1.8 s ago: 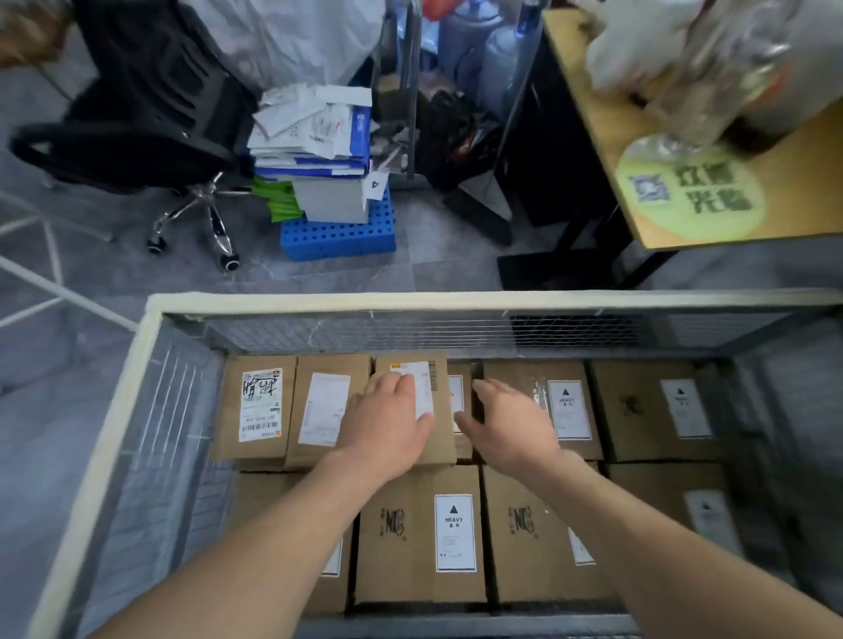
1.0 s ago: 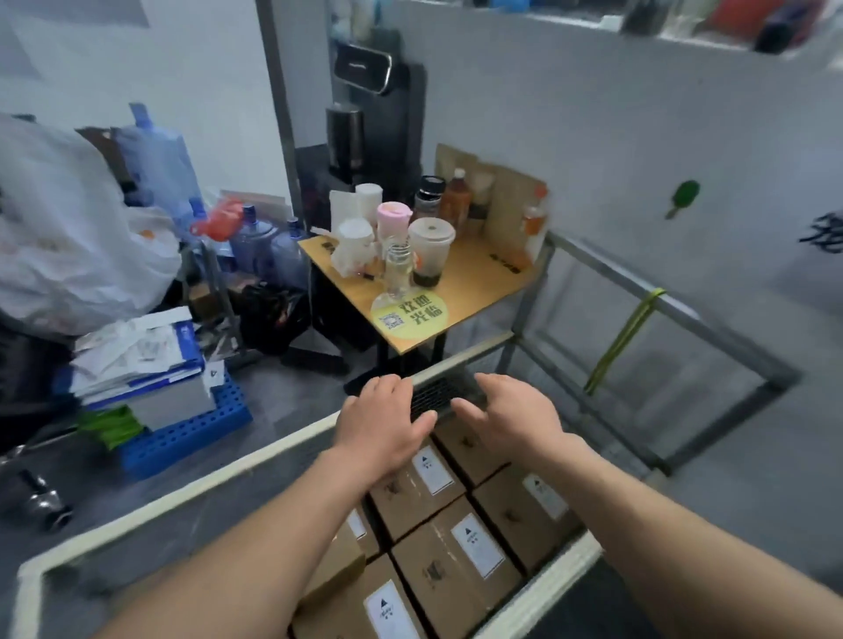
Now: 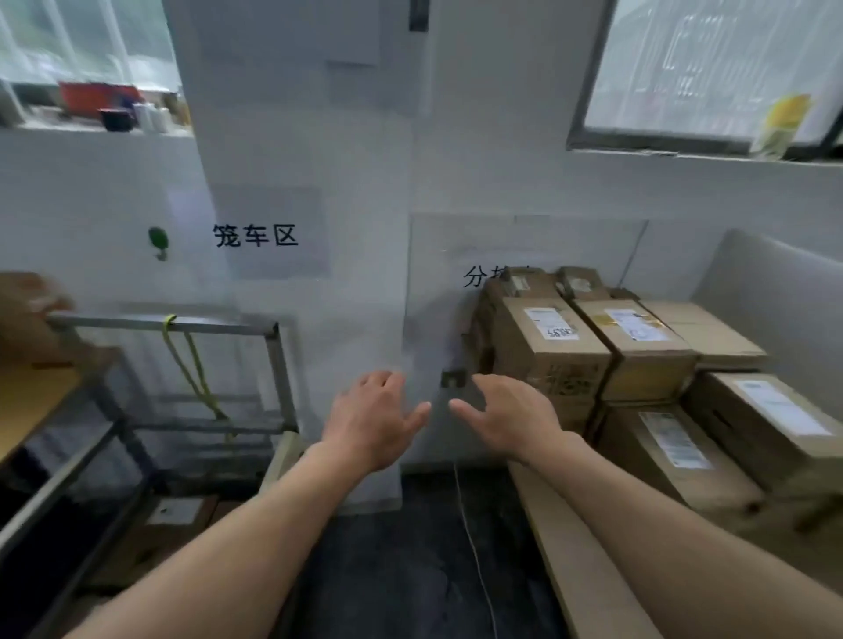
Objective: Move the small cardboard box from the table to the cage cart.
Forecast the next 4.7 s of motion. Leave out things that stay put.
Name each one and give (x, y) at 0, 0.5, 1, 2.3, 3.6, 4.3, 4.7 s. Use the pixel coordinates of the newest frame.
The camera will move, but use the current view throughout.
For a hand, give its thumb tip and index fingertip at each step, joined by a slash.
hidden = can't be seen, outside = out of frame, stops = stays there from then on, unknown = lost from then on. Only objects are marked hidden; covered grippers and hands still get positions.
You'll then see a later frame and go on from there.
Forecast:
small creased cardboard box with barcode label: (674, 457) (674, 457) (674, 457) (670, 507) (346, 470) (36, 511) outside
left hand: (426, 400)/(399, 375) (612, 415)/(577, 383) (674, 427)/(646, 406) (651, 495)/(625, 453) (321, 480)/(292, 460) outside outside
right hand: (449, 398)/(468, 392) (640, 420)/(657, 430) (707, 451)/(728, 446) (676, 522)/(723, 529) (356, 470)/(380, 464) (51, 497)/(97, 463) outside/(20, 502)

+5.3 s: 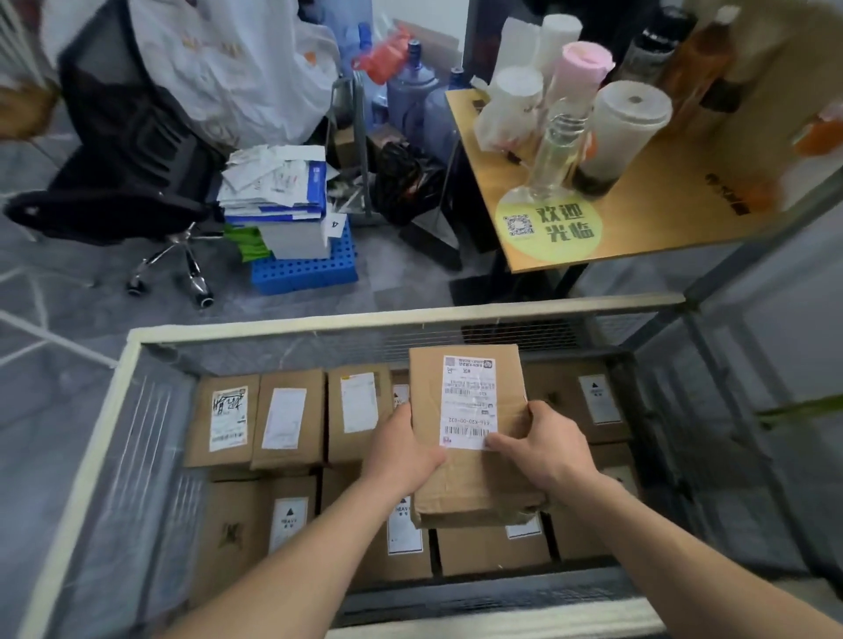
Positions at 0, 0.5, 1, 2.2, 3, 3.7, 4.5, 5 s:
small creased cardboard box with barcode label: (472, 427) (441, 413) (428, 404) (450, 453) stops
left hand: (450, 449)/(432, 417) (424, 435)/(402, 405) (406, 424)/(400, 401) (516, 348)/(485, 311) outside unknown
right hand: (483, 434)/(514, 418) (451, 422)/(473, 410) (440, 415)/(460, 398) (534, 342)/(552, 333) outside unknown

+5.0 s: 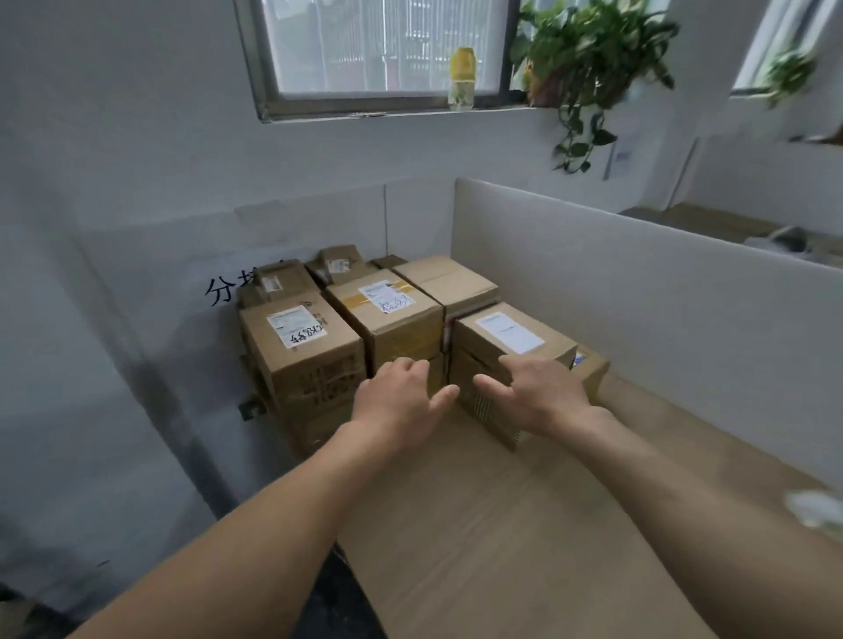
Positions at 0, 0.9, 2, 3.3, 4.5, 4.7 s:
small cardboard box with white label: (514, 344) (509, 352) (460, 499) (61, 592) outside outside
left hand: (456, 382)/(427, 359) (489, 340)/(470, 335) (448, 497)/(419, 472) outside outside outside
right hand: (474, 372)/(499, 372) (525, 337)/(551, 340) (470, 486)/(497, 478) (7, 613)/(71, 547) outside outside

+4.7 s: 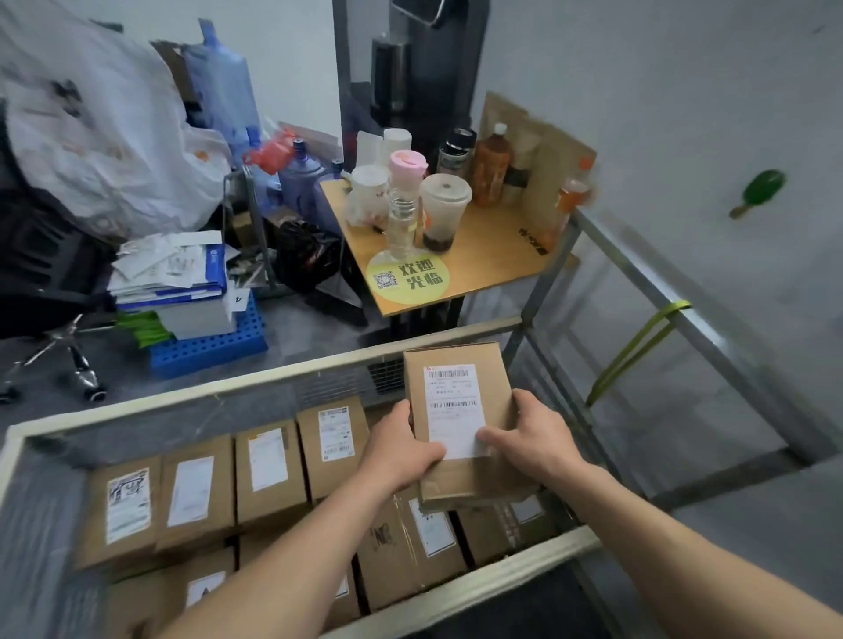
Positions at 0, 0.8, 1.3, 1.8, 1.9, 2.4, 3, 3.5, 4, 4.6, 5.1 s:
small cardboard box with white label: (462, 419) (417, 423) (401, 423) (401, 432) stops
left hand: (445, 448)/(429, 409) (399, 448)/(392, 424) (396, 447)/(383, 423) (400, 426)/(384, 408) (400, 417)/(385, 399) (433, 347)/(415, 323) (597, 384)/(566, 326) outside/(826, 454) outside unknown
right hand: (474, 431)/(500, 403) (427, 431)/(443, 404) (415, 440)/(426, 408) (418, 424)/(418, 414) (416, 411)/(420, 401) (450, 346)/(469, 350) (623, 377)/(634, 394) outside outside unknown

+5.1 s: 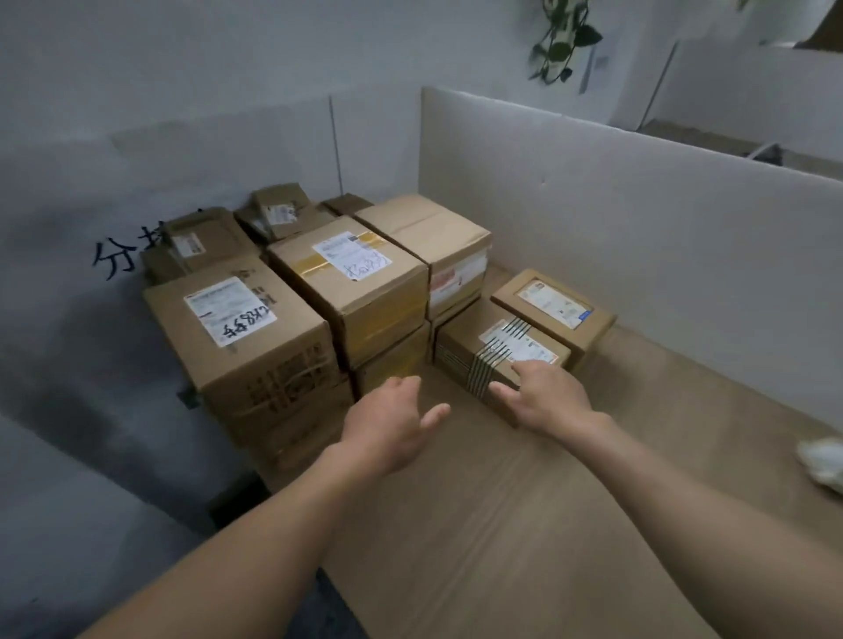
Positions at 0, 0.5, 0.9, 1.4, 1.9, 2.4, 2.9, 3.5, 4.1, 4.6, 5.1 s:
small cardboard box with green-striped tape: (498, 352) (495, 356) (487, 385) (462, 451) (345, 583) outside outside outside outside outside outside
left hand: (447, 399)/(417, 370) (499, 370)/(474, 355) (491, 392)/(464, 368) (453, 476)/(424, 428) outside/(266, 611) outside unknown
right hand: (488, 381)/(509, 379) (509, 364)/(525, 348) (495, 395)/(520, 356) (469, 473)/(500, 427) (361, 601)/(371, 594) outside outside unknown

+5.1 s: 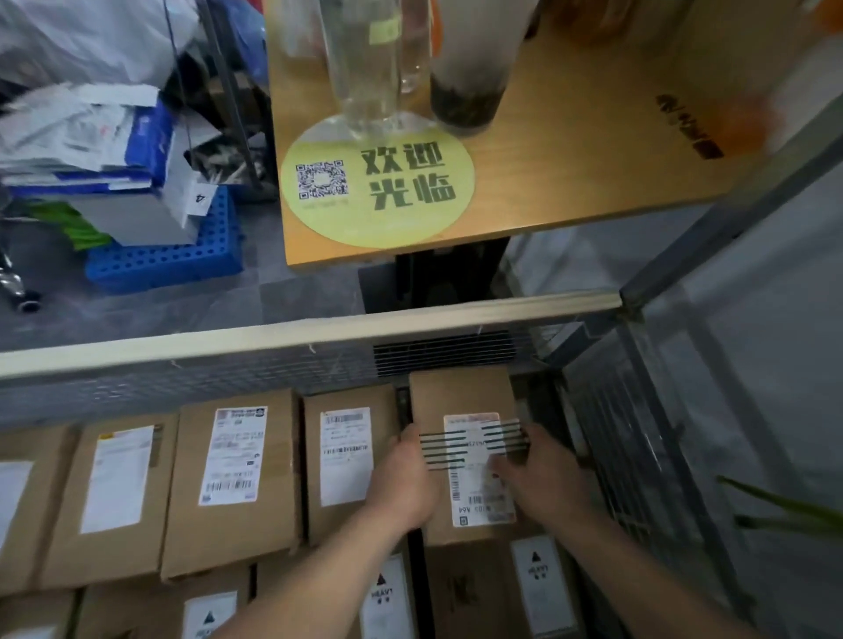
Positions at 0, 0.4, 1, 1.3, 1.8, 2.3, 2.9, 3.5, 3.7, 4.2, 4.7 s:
small cardboard box with green-striped tape: (469, 453) (451, 452) (451, 443) (463, 449) (463, 449) (463, 449) hidden hidden hidden hidden hidden
left hand: (437, 467)/(437, 436) (425, 476)/(425, 450) (419, 467)/(399, 436) (398, 470)/(371, 396) unknown
right hand: (489, 456)/(502, 437) (476, 458)/(473, 440) (457, 454)/(473, 428) (439, 461)/(478, 412) unknown

